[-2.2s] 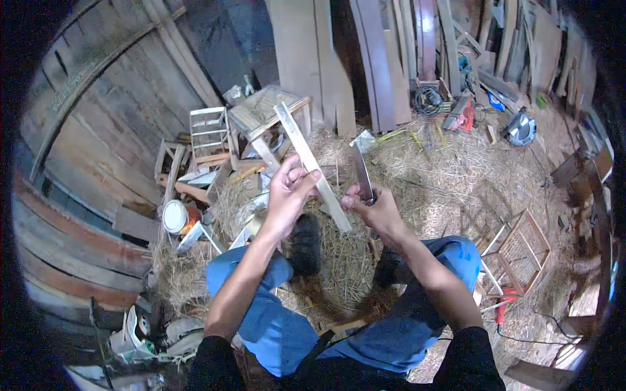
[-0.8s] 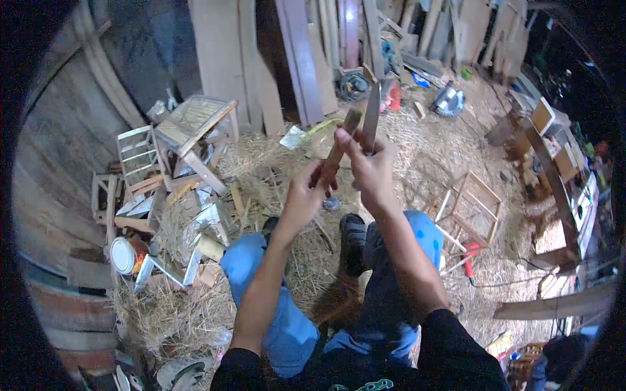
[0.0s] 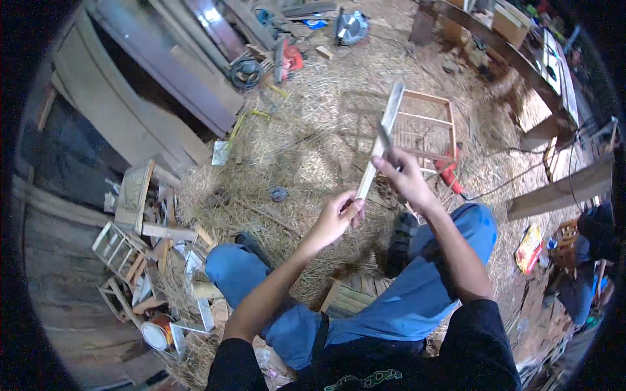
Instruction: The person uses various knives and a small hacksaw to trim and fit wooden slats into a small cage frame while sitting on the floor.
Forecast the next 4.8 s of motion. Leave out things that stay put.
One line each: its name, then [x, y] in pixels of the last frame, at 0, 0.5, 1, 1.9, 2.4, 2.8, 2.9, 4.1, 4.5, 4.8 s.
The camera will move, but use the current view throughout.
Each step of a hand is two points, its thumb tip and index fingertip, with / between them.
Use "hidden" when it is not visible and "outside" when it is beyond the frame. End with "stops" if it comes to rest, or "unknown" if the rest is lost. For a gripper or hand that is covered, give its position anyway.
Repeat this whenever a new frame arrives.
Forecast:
flat pale wooden slat: [379, 149] [435, 155] [431, 155] [443, 129] [391, 135] [391, 142] [390, 142] [381, 147] stops
small knife with blue patterned handle: [390, 152] [438, 161] [437, 155] [459, 123] [406, 148] [403, 155] [403, 155] [396, 158] stops
small wooden cage frame with thin bars: [423, 135] [423, 135] [410, 129] [399, 153] [374, 140] [374, 141] [374, 140] [373, 145] stops
left hand: [362, 204]/[366, 200] [385, 177]/[379, 162] [403, 165]/[373, 151] [366, 102]/[352, 82] [356, 81]/[344, 60] [357, 77]/[343, 58] [357, 77]/[343, 58] [357, 83]/[343, 63] [361, 83]/[347, 65] [361, 84]/[347, 67]
right hand: [378, 157]/[379, 157] [432, 161]/[439, 161] [431, 156]/[431, 158] [449, 123]/[444, 134] [401, 152]/[398, 142] [397, 155]/[395, 151] [398, 156]/[395, 152] [383, 152]/[384, 162] stops

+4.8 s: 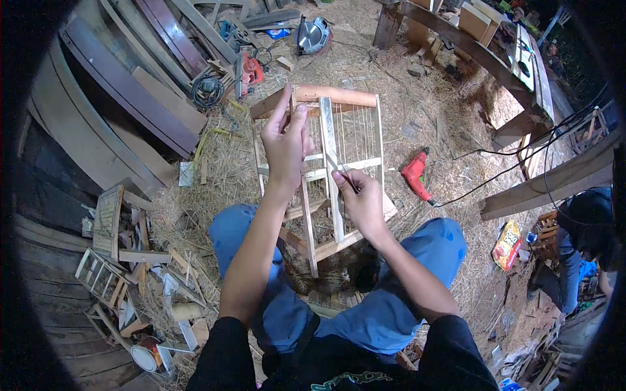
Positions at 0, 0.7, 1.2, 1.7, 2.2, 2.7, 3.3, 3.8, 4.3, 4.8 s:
flat pale wooden slat: [332, 170] [363, 165] [405, 147] [403, 162] [400, 144] [394, 148] [372, 149] [369, 132] [368, 120] [373, 121]
small knife with blue patterned handle: [349, 181] [384, 158] [426, 140] [420, 152] [421, 140] [412, 144] [388, 149] [387, 154] [368, 159] [395, 156]
small wooden cage frame with thin bars: [321, 174] [319, 178] [338, 188] [343, 193] [336, 117] stops
left hand: [303, 108]/[291, 89] [312, 114]/[292, 95] [352, 137]/[349, 135] [307, 145]/[308, 151] [288, 146]/[290, 139] [304, 149]/[305, 138] [323, 146]/[308, 137] [354, 166]/[361, 175] [344, 162]/[347, 168] [347, 161]/[348, 177]
right hand: [335, 175]/[338, 187] [368, 151]/[359, 170] [414, 140]/[400, 147] [409, 148]/[396, 156] [406, 134]/[393, 142] [399, 138]/[390, 148] [376, 141]/[367, 150] [366, 143]/[358, 158] [350, 164]/[365, 163] [368, 162]/[388, 158]

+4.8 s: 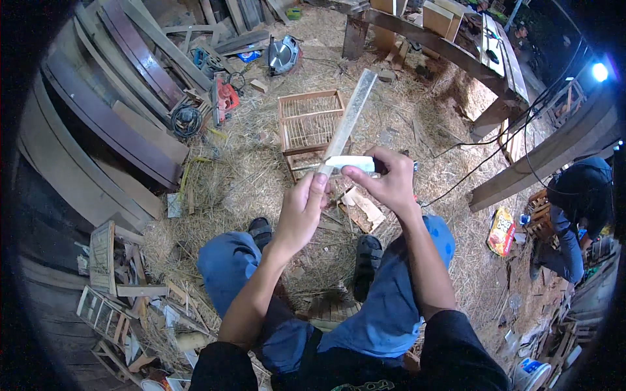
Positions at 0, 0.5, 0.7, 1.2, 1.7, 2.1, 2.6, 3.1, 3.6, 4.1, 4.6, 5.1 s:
flat pale wooden slat: [343, 133] [361, 148] [353, 150] [348, 153] [325, 169] [340, 157] [349, 177] [335, 156] [344, 167] [344, 167] [332, 173] [336, 173]
small knife with blue patterned handle: [370, 164] [366, 179] [359, 183] [350, 183] [403, 150] [343, 190] [419, 138] [344, 189] [395, 153] [341, 191] [379, 166] [348, 183]
left hand: [323, 176]/[326, 191] [332, 184]/[335, 192] [323, 187]/[327, 196] [318, 192]/[321, 203] [302, 202]/[302, 219] [314, 197]/[315, 207] [316, 199]/[312, 218] [310, 193]/[307, 209] [321, 198]/[319, 217] [314, 202]/[310, 218] [317, 206]/[313, 224] [309, 212]/[305, 230]
right hand: [344, 173]/[364, 167] [344, 185]/[364, 174] [341, 187]/[360, 176] [330, 192]/[348, 178] [389, 148]/[400, 151] [324, 199]/[340, 186] [394, 143]/[404, 150] [330, 195]/[346, 187] [389, 155]/[398, 154] [330, 198]/[344, 189] [363, 168]/[379, 165] [331, 195]/[347, 183]

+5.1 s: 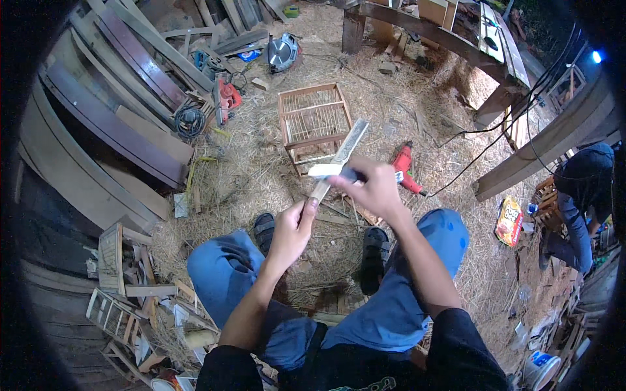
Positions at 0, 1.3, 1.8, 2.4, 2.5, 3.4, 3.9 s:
flat pale wooden slat: [337, 162] [288, 174] [293, 165] [279, 143] [275, 139] [320, 206] [366, 194]
small knife with blue patterned handle: [350, 172] [360, 176] [347, 185] [330, 132] [336, 125] [327, 130] [327, 130]
left hand: [312, 201]/[309, 220] [289, 206]/[290, 213] [289, 187]/[290, 180] [277, 172]/[278, 167] [274, 169]/[274, 164] [304, 202]/[299, 196] [304, 197]/[294, 182]
right hand: [333, 183]/[349, 172] [354, 181]/[357, 177] [346, 177]/[351, 178] [326, 144]/[318, 124] [322, 141]/[314, 122] [345, 214]/[340, 200] [354, 199]/[362, 196]

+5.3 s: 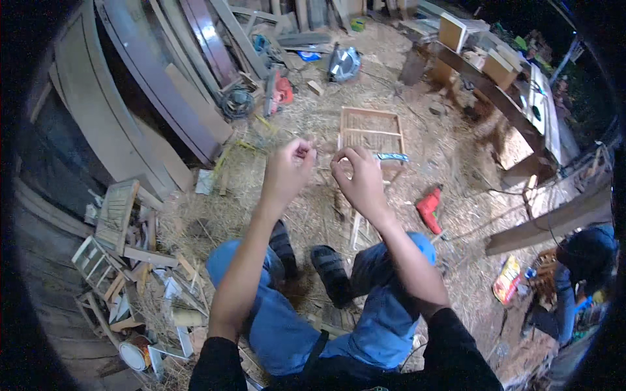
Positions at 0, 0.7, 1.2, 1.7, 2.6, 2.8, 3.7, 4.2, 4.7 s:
machete with black handle: hidden hidden outside outside [257, 377] [259, 380] [135, 347] [253, 190] [413, 156]
left hand: [313, 154]/[310, 154] [153, 302]/[152, 300] outside outside [249, 359]/[240, 363] [253, 368]/[245, 368] [164, 343]/[152, 330] [251, 213]/[253, 198] [313, 178]/[312, 167]
right hand: [335, 166]/[339, 159] [210, 205]/[212, 195] [181, 342]/[177, 340] [207, 388]/[202, 386] [239, 357]/[225, 357] [236, 365]/[223, 363] [175, 345]/[153, 328] [277, 226]/[281, 215] [367, 165]/[367, 168]

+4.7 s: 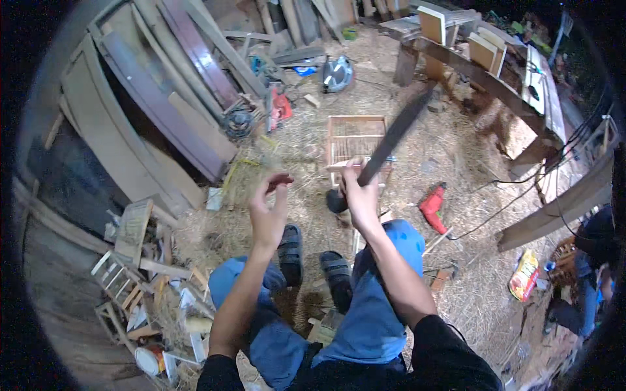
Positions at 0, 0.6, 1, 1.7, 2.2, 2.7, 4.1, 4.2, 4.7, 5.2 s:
flat pale wooden slat: [354, 237] [354, 237] [354, 237] [354, 237] [354, 237] [384, 199] [399, 225] [418, 229] [432, 242] [433, 249]
machete with black handle: [383, 152] [370, 176] [356, 178] [362, 156] [365, 163] [417, 227] [453, 238] [471, 227] [480, 212] [474, 205]
left hand: [285, 182]/[286, 173] [338, 190]/[338, 180] [341, 191]/[338, 181] [358, 153]/[360, 153] [349, 138]/[361, 146] [386, 203]/[385, 210] [412, 230]/[410, 227] [430, 236]/[425, 231] [428, 244]/[438, 239] [435, 250]/[440, 243]
right hand: [343, 166]/[344, 170] [357, 181]/[355, 193] [355, 186]/[349, 208] [361, 178]/[355, 206] [364, 197]/[366, 202] [407, 241]/[407, 247] [443, 250]/[443, 256] [453, 246]/[455, 247] [448, 246]/[457, 231] [444, 243]/[453, 231]

